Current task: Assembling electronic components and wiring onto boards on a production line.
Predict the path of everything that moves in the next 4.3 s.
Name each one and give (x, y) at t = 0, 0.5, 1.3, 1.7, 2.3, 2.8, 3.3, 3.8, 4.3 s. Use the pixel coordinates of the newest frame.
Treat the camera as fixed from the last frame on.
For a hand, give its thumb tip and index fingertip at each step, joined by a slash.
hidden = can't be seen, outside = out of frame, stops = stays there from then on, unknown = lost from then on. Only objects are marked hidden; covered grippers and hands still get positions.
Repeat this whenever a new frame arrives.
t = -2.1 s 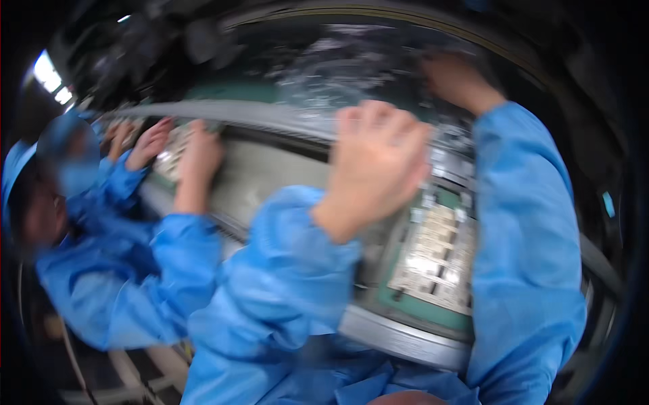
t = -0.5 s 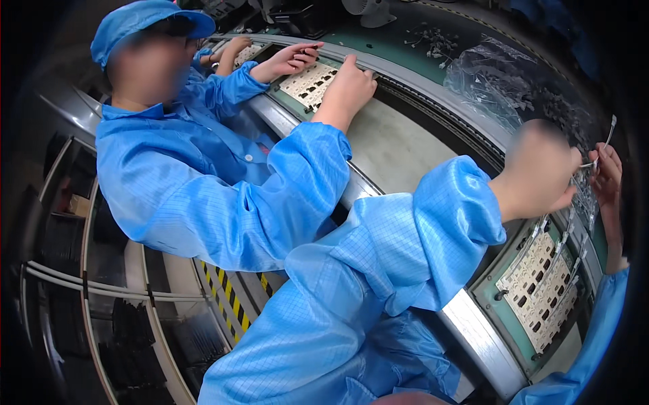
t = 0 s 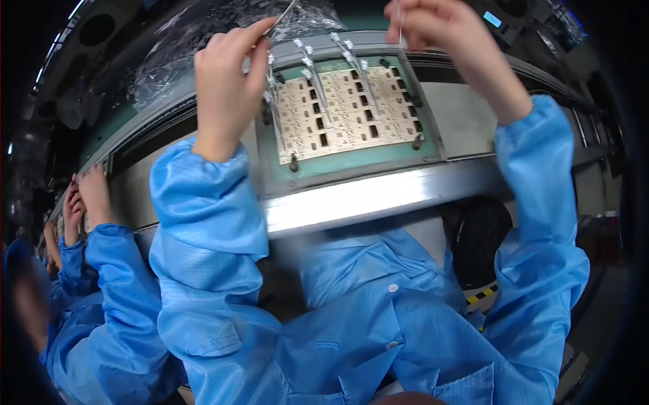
short white wire with connectors: (401, 22) (408, 43) (416, 77) (413, 83) (373, 99) (383, 114) (377, 116) hidden hidden
short white wire with connectors: (283, 15) hidden hidden (334, 72) hidden hidden hidden (324, 119) (320, 111)
left hand: (269, 44)/(277, 25) (238, 70)/(243, 53) (336, 115)/(343, 40) (319, 111)/(330, 86) (290, 72)/(305, 59) (291, 77)/(302, 64) (298, 91)/(310, 76) (319, 143)/(322, 138) (314, 142)/(316, 136)
right hand: (400, 17)/(388, 17) (411, 104)/(403, 89) (428, 81)/(426, 79) (435, 78)/(420, 71) (398, 113)/(396, 108) (404, 140)/(405, 135) (408, 143)/(395, 139) (404, 54)/(393, 48) (404, 48)/(393, 46)

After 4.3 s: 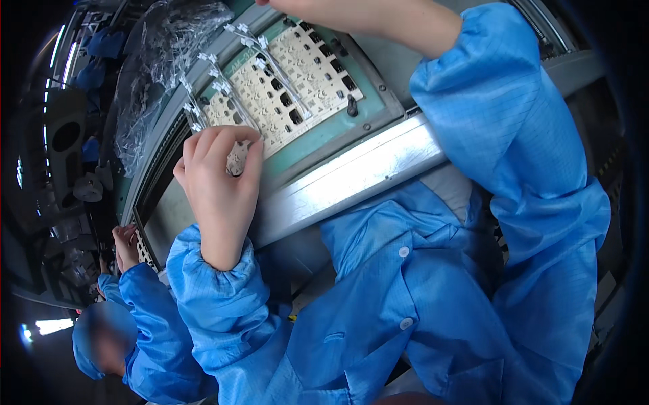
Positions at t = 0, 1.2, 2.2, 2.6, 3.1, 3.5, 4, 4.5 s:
left hand: (256, 147)/(253, 141) (224, 54)/(200, 57) (273, 20)/(287, 4) (269, 17)/(288, 3) (273, 17)/(278, 4) (262, 26)/(241, 25) (261, 28)/(258, 31) (266, 21)/(272, 21)
right hand: outside outside outside outside outside outside outside outside/(294, 1)

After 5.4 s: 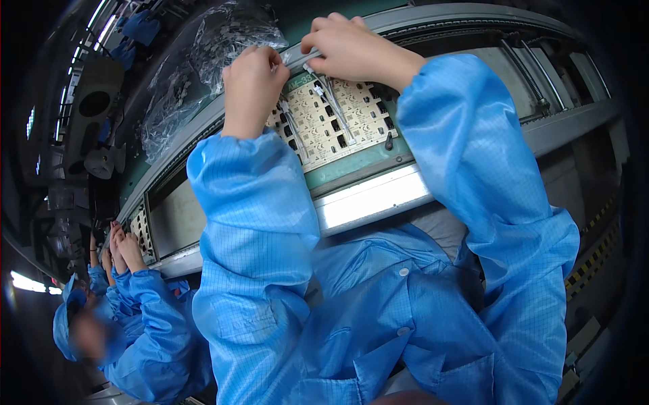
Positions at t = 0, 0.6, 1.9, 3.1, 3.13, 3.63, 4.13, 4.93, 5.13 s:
left hand: (278, 67)/(274, 66) (309, 72)/(309, 64) (246, 85)/(236, 85) (260, 86)/(263, 78) (260, 86)/(262, 78) (267, 88)/(276, 80) (249, 80)/(259, 69) (238, 106)/(248, 99) (235, 112)/(249, 101)
right hand: (316, 56)/(308, 50) (321, 53)/(318, 52) (308, 54)/(302, 58) (313, 58)/(305, 62) (313, 58)/(305, 62) (315, 55)/(308, 59) (320, 49)/(313, 53) (333, 55)/(315, 60) (336, 49)/(317, 57)

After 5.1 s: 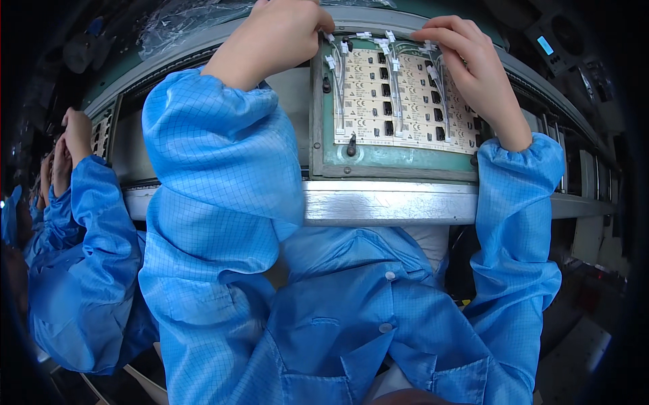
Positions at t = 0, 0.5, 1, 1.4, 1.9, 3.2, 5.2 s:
green carrier tray with circuit board panel: (406, 99) (406, 99) (406, 99) (406, 99) (406, 99) (410, 84) (585, 138)
left hand: (324, 32)/(346, 32) (344, 66)/(338, 59) (356, 98)/(339, 72) (357, 97)/(341, 73) (359, 72)/(334, 55) outside unknown
right hand: (448, 45)/(422, 37) (445, 72)/(412, 70) (448, 110)/(416, 102) (457, 147)/(427, 135) (496, 122)/(474, 110) (284, 85)/(266, 48) (591, 153)/(598, 152)

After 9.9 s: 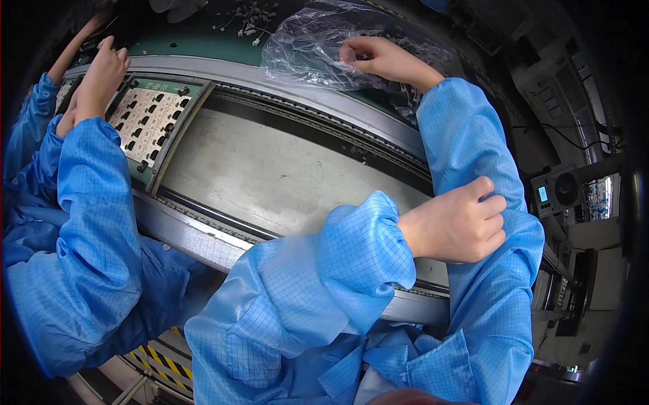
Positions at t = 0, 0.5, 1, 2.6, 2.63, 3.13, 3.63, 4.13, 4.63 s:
short white wire with connectors: hidden hidden (369, 87) (471, 230) (471, 231) (480, 217) (467, 233) (470, 212) (465, 212)
left hand: (482, 234)/(474, 234) (481, 234)/(472, 231) (478, 230)/(471, 233) (346, 84)/(343, 81) (347, 83)/(343, 81) (370, 73)/(373, 68) (433, 117)/(438, 118) (451, 173)/(455, 171) (457, 180)/(455, 172)
right hand: (347, 67)/(342, 63) (344, 84)/(329, 74) (380, 85)/(367, 85) (492, 212)/(492, 212) (491, 212)/(491, 213) (492, 211)/(493, 210) (485, 216)/(485, 218) (488, 215)/(484, 206) (483, 212)/(479, 205)

